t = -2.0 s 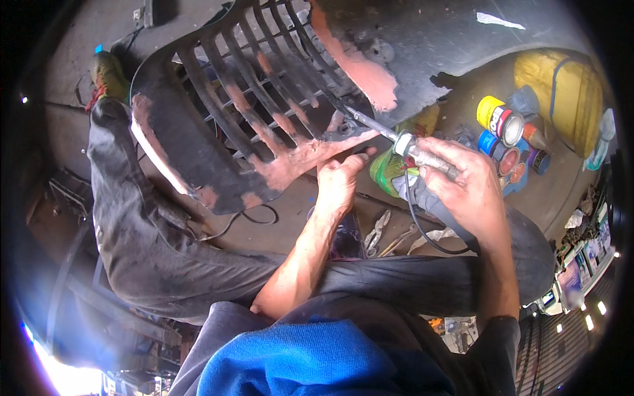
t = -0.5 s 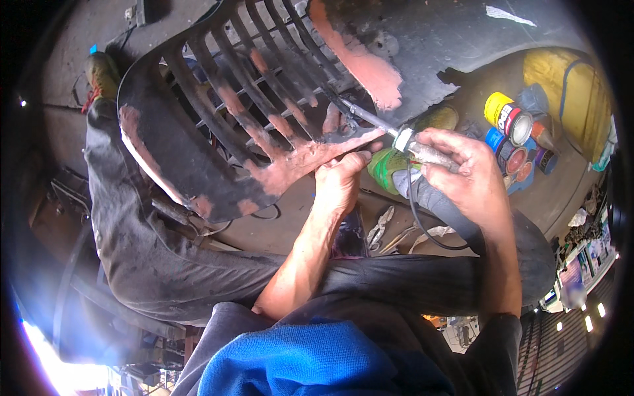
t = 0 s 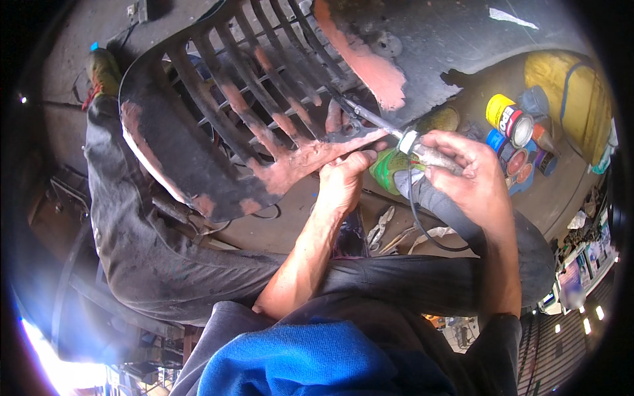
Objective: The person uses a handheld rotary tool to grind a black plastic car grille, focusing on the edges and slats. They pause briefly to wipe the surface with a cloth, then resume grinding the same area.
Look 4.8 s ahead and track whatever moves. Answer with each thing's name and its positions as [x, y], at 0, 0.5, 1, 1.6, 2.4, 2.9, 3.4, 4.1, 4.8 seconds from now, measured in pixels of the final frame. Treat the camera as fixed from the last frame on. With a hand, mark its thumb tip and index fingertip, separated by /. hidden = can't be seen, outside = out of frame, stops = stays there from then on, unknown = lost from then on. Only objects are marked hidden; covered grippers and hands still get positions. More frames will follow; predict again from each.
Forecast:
left hand: [374, 158]/[338, 111] [376, 158]/[337, 109] [376, 159]/[337, 110] [372, 157]/[338, 107] [374, 157]/[335, 107] [372, 159]/[341, 106] [372, 159]/[373, 131] [370, 159]/[375, 127] [373, 158]/[362, 121]

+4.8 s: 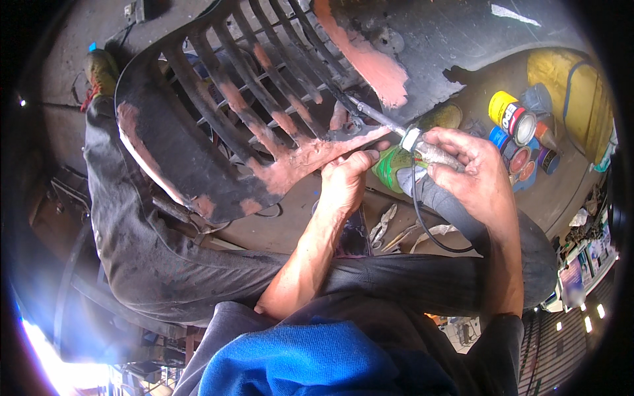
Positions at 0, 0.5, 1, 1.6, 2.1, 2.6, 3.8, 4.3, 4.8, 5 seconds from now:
corded soldering iron tool: [410, 139] [411, 138] [412, 138] [419, 146] [423, 148] [427, 151] [420, 147] stops
left hand: [374, 157]/[363, 119] [374, 157]/[370, 117] [374, 159]/[367, 116] [372, 155]/[372, 125] [370, 157]/[363, 124] [370, 157]/[368, 133] [369, 157]/[365, 129] [367, 156]/[367, 131] [368, 158]/[359, 121] [368, 159]/[350, 116]
right hand: [434, 172]/[424, 141] [433, 173]/[423, 140] [434, 174]/[423, 141] [443, 180]/[432, 146] [449, 183]/[437, 148] [454, 186]/[442, 152] [448, 183]/[437, 150] [447, 179]/[437, 150] [445, 180]/[434, 144] [444, 181]/[433, 144]

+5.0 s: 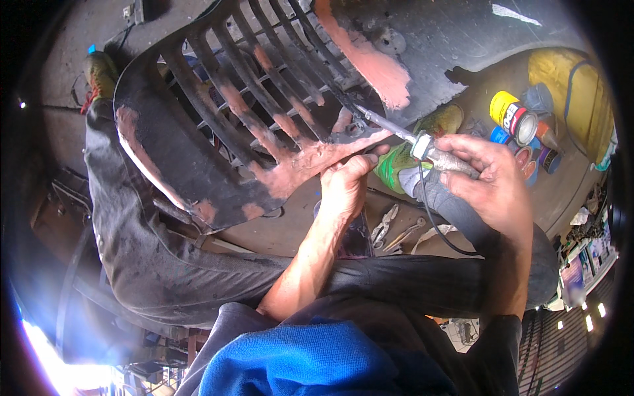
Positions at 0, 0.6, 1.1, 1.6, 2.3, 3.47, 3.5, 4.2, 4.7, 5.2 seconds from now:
right hand: [446, 183]/[436, 146] [447, 180]/[436, 145] [436, 174]/[426, 141] stops

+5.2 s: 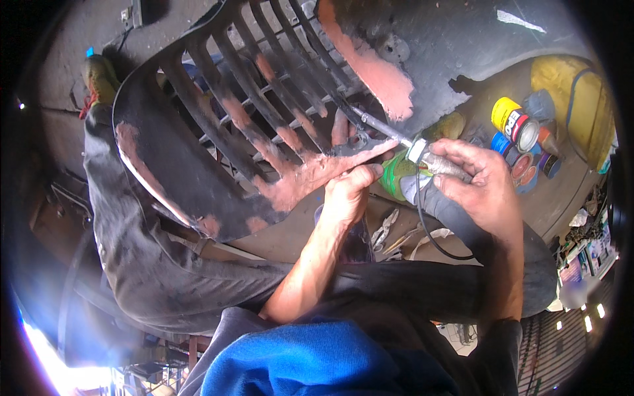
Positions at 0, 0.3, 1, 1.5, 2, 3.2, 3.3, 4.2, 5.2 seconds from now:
black plastic car grille with pink filler: [256, 112] [255, 118] [251, 125] stops
left hand: [380, 172]/[358, 115] [379, 177]/[352, 119] [381, 179]/[361, 132] [379, 183]/[378, 156] [380, 182]/[376, 141] [383, 178]/[356, 126] [382, 179]/[362, 129] [378, 185]/[373, 143] [377, 185]/[382, 151]

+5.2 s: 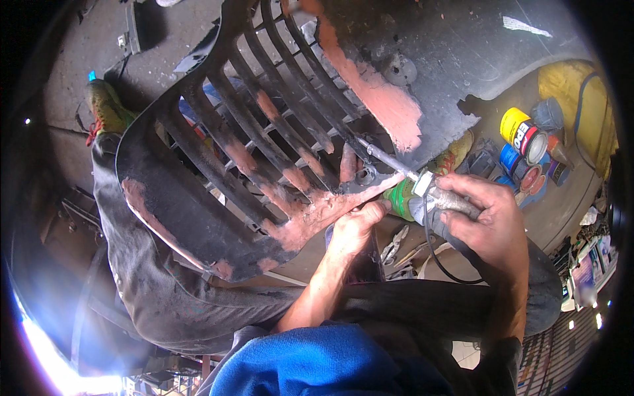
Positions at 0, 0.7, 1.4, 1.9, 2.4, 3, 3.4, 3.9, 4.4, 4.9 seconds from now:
corded soldering iron tool: [423, 183] [430, 187] [426, 187] [420, 184] [432, 182] [423, 188] [433, 191] [434, 195] [427, 188] [426, 187]
left hand: [385, 211]/[390, 176] [384, 211]/[381, 175] [385, 212]/[377, 169] [391, 204]/[354, 146] [390, 205]/[355, 144] [382, 209]/[384, 172] [388, 206]/[389, 175] [387, 206]/[387, 178] [383, 206]/[379, 171] [387, 208]/[389, 176]
right hand: [445, 217]/[441, 183] [452, 219]/[447, 188] [449, 215]/[443, 187] [443, 214]/[438, 185] [452, 218]/[448, 186] [446, 219]/[441, 188] [456, 223]/[450, 191] [457, 226]/[452, 193] [450, 219]/[444, 189] [449, 216]/[443, 187]

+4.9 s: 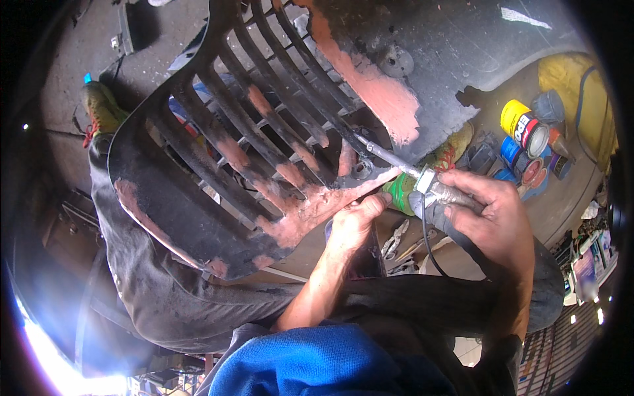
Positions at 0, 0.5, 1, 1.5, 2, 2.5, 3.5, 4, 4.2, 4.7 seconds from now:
left hand: [386, 202]/[388, 169] [384, 203]/[384, 168] [385, 204]/[384, 170] [391, 203]/[391, 168] [389, 199]/[390, 169] [385, 198]/[380, 163] [387, 192]/[375, 147] [384, 201]/[355, 150] [386, 201]/[354, 148] [392, 196]/[353, 139]

